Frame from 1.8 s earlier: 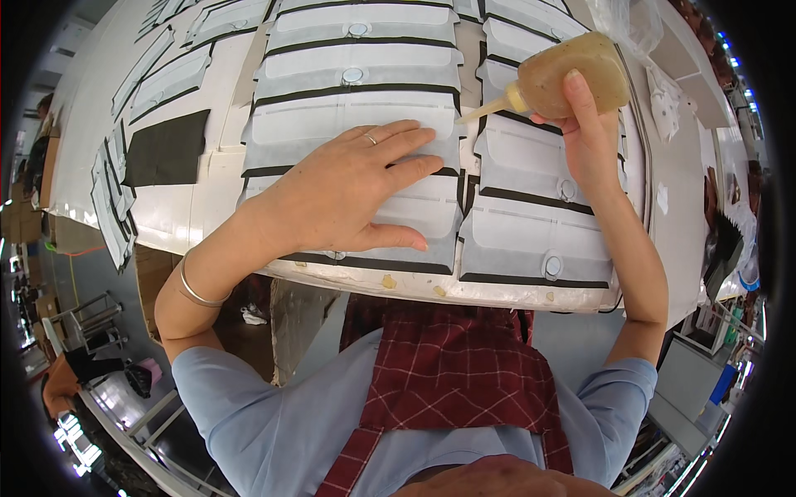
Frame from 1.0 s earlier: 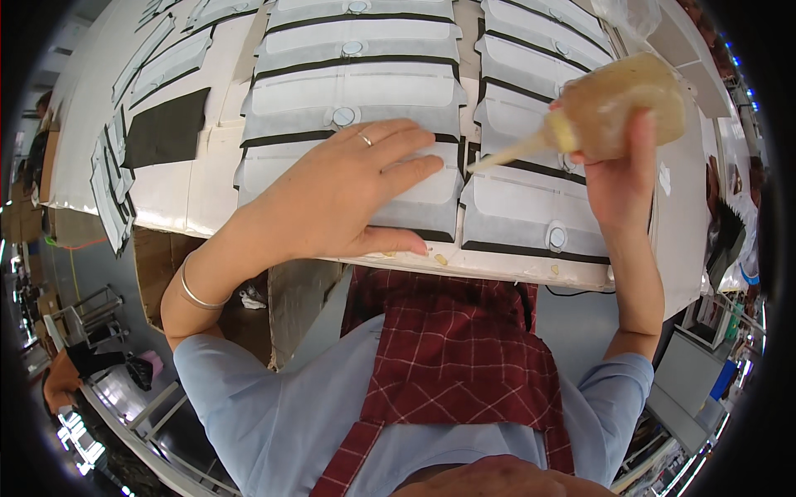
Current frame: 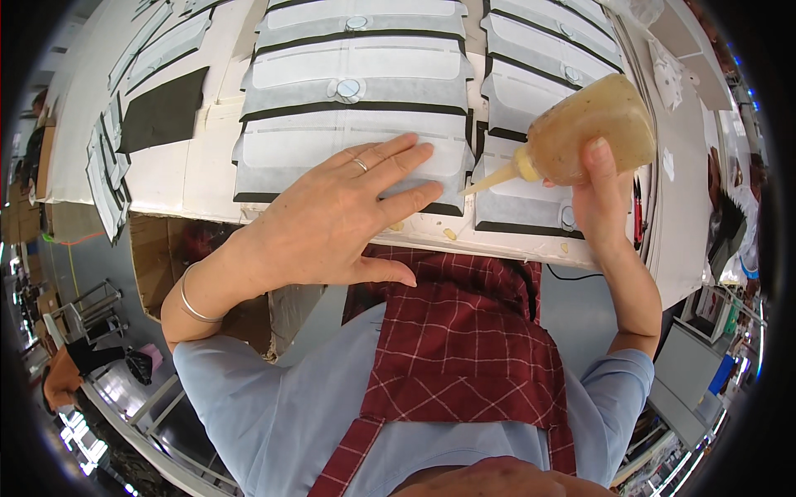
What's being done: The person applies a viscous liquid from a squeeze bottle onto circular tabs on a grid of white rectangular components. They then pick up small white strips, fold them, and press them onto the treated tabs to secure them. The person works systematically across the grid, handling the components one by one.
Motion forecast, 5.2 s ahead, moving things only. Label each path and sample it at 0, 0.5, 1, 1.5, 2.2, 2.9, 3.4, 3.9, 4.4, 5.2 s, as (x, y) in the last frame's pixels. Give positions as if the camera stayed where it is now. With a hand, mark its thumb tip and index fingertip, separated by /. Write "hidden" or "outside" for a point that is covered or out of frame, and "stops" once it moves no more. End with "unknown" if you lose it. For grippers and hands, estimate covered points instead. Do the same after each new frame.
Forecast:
glue squeeze bottle: (590, 132) (611, 125) (596, 147) (610, 64) (603, 31) (584, 26) outside outside outside outside
left hand: (401, 281)/(436, 188) (416, 136)/(493, 124) (449, 129)/(526, 123) (448, 48)/(532, 31) (454, 5)/outside (448, 14)/outside outside outside outside outside
right hand: (594, 142)/(571, 106) (632, 123)/(597, 97) (603, 156)/(580, 120) (620, 55)/(593, 42) (614, 22)/(587, 14) (598, 13)/(566, 9) outside outside outside outside

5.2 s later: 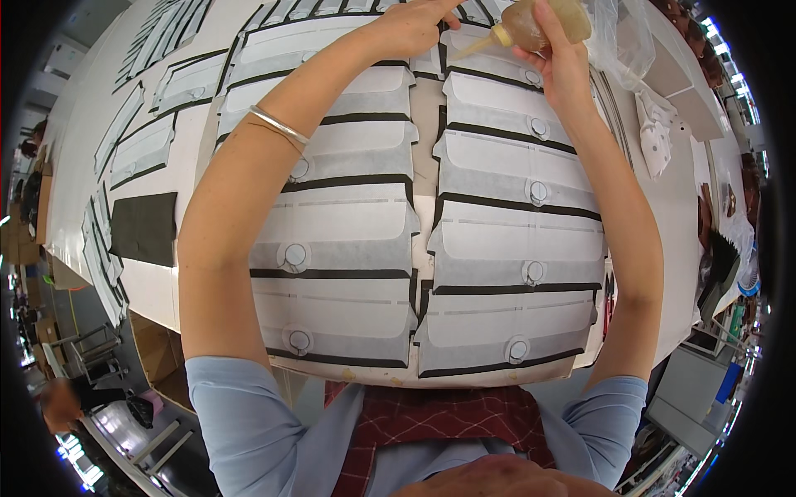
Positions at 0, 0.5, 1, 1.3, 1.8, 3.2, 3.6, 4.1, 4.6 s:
glue squeeze bottle: (545, 22) (645, 51) (523, 59) (273, 149) (237, 205) (246, 136) (300, 31) (273, 62) outside
left hand: (427, 20)/outside (395, 9)/outside (170, 228)/(169, 168) (184, 237)/(193, 163) (207, 250)/(227, 179) (210, 172)/(231, 107) (201, 131)/(205, 61) (230, 109)/(236, 56) (204, 103)/(208, 37)
right hand: (541, 4)/(528, 8) (673, 56)/(619, 22) (557, 55)/(504, 33) (243, 169)/(258, 127) (216, 236)/(226, 179) (215, 149)/(237, 115) (276, 24)/(291, 16) (243, 61)/(264, 39) outside

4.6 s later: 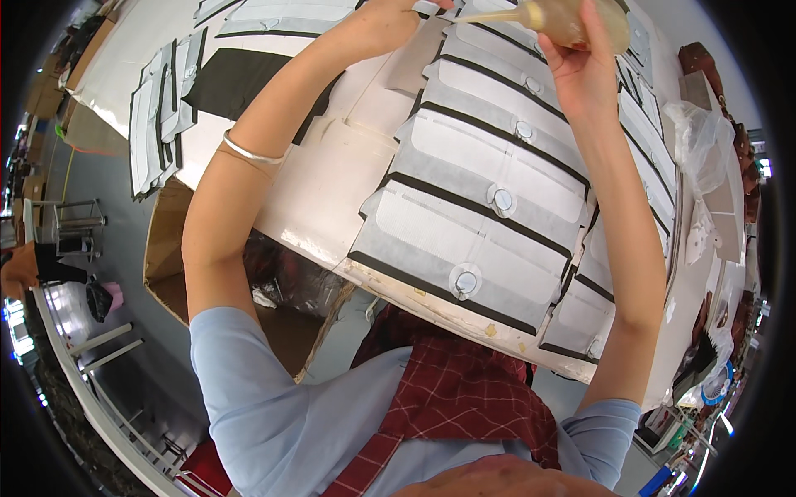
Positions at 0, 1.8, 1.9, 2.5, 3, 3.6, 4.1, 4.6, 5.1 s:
glue squeeze bottle: (575, 21) outside outside (649, 43) (714, 344) (672, 308) (662, 320) (684, 270) (682, 283)
left hand: (404, 20)/outside (457, 1)/outside (460, 1)/outside outside (605, 101)/(613, 63) (585, 337)/(606, 308) (581, 341)/(604, 314) (627, 244)/(646, 253) (619, 247)/(629, 258)
right hand: (583, 2)/outside outside outside (679, 35)/(648, 19) (722, 355)/(723, 322) (677, 312)/(673, 291) (671, 326)/(664, 300) (691, 273)/(686, 254) (696, 288)/(684, 264)

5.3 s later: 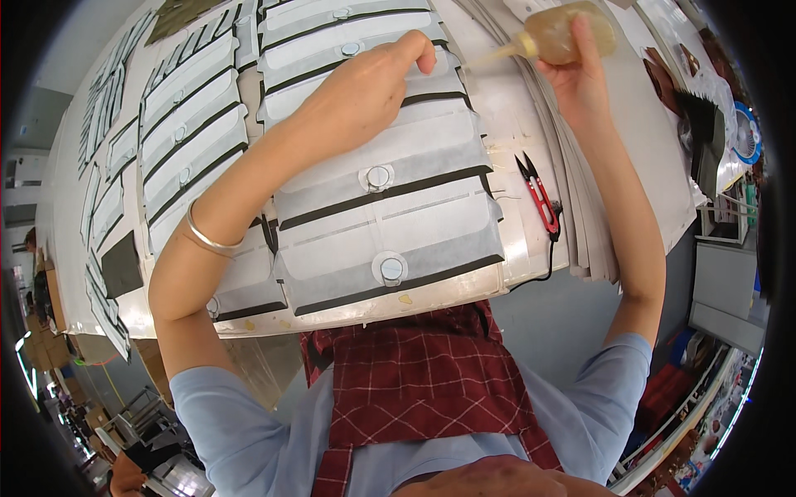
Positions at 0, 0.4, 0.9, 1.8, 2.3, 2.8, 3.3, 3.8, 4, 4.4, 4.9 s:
glue squeeze bottle: (567, 34) (555, 31) (550, 4) outside outside (673, 21) (641, 153) (645, 134) stops
bunch of small white strips: (586, 119) (586, 119) (586, 119) (586, 119) (586, 119) (586, 119) (603, 136) (617, 151) (548, 251) (286, 315) (307, 360)
left hand: (386, 80)/(417, 72) (389, 93)/(418, 89) (384, 44)/(418, 35) (382, 42)/(416, 34) (384, 28)/(414, 21) (413, 31)/(437, 4) (577, 137)/(581, 107) (579, 133)/(566, 124) (491, 194)/(486, 175) (305, 290)/(307, 272) (317, 347)/(311, 341)
right hand: (587, 26)/(560, 21) (560, 19)/(542, 14) outside outside outside unknown

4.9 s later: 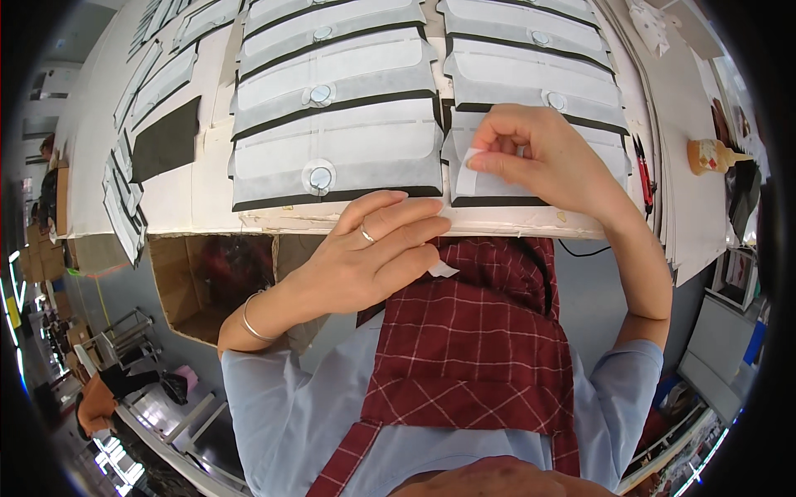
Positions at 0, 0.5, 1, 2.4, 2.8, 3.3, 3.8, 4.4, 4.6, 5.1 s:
bunch of small white strips: (442, 266) (455, 246) (402, 171) (426, 225) (367, 155) (401, 126) (386, 78) (371, 47) (369, 47) (316, 51)
small white strip: (468, 174) (458, 159) (446, 166) stops
small white strip: hidden hidden hidden hidden (411, 155) (448, 152) (457, 91) (453, 89) stops
left hand: (422, 266)/(418, 258) (434, 243)/(431, 239) (413, 181)/(394, 173) (413, 233)/(406, 228) (411, 174)/(375, 162) (426, 137)/(428, 139) (409, 94)/(406, 107) (390, 51)/(407, 79) (387, 52)/(401, 72) (337, 60)/(345, 64)
right hand: (476, 162)/(488, 160) (465, 160)/(469, 144) (486, 161)/(470, 145) (427, 143)/(438, 133) (422, 152)/(428, 149) (456, 128)/(459, 130) (460, 76)/(467, 78) (462, 71)/(460, 71) (468, 55)/(468, 57) (418, 57)/(429, 56)

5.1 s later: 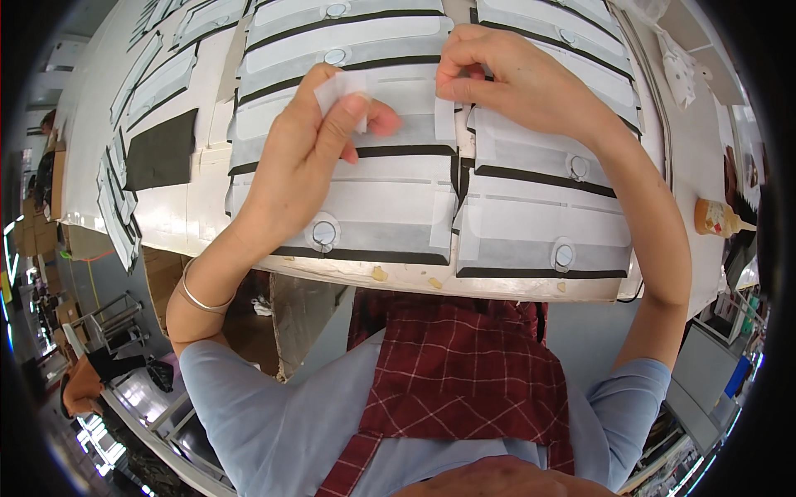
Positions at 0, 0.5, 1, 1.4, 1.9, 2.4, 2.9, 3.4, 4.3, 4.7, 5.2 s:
bunch of small white strips: (345, 96) (412, 170) (425, 146) (436, 127) (439, 84) (419, 54) (432, 70) (381, 67) (379, 57) (408, 52) (354, 56)
small white strip: hidden hidden hidden hidden (485, 130) (483, 78) (483, 58) (488, 78) (488, 78) (488, 78) hidden
left hand: (362, 95)/(368, 94) (407, 156)/(418, 142) (406, 142)/(430, 128) (417, 136)/(411, 122) (473, 89)/(464, 111) (448, 54)/(443, 90) (464, 75)/(443, 110) (400, 52)/(415, 65) (408, 64)/(410, 67) (411, 71)/(396, 63) (391, 61)/(366, 84)
right hand: (448, 89)/(458, 88) (447, 88)/(454, 84) (534, 164)/(497, 141) (525, 157)/(487, 122) (496, 97)/(501, 100) (486, 58)/(502, 67) (477, 33)/(489, 37) (435, 50)/(460, 56) (440, 40)/(455, 29) (455, 46)/(455, 41) (494, 77)/(457, 55)

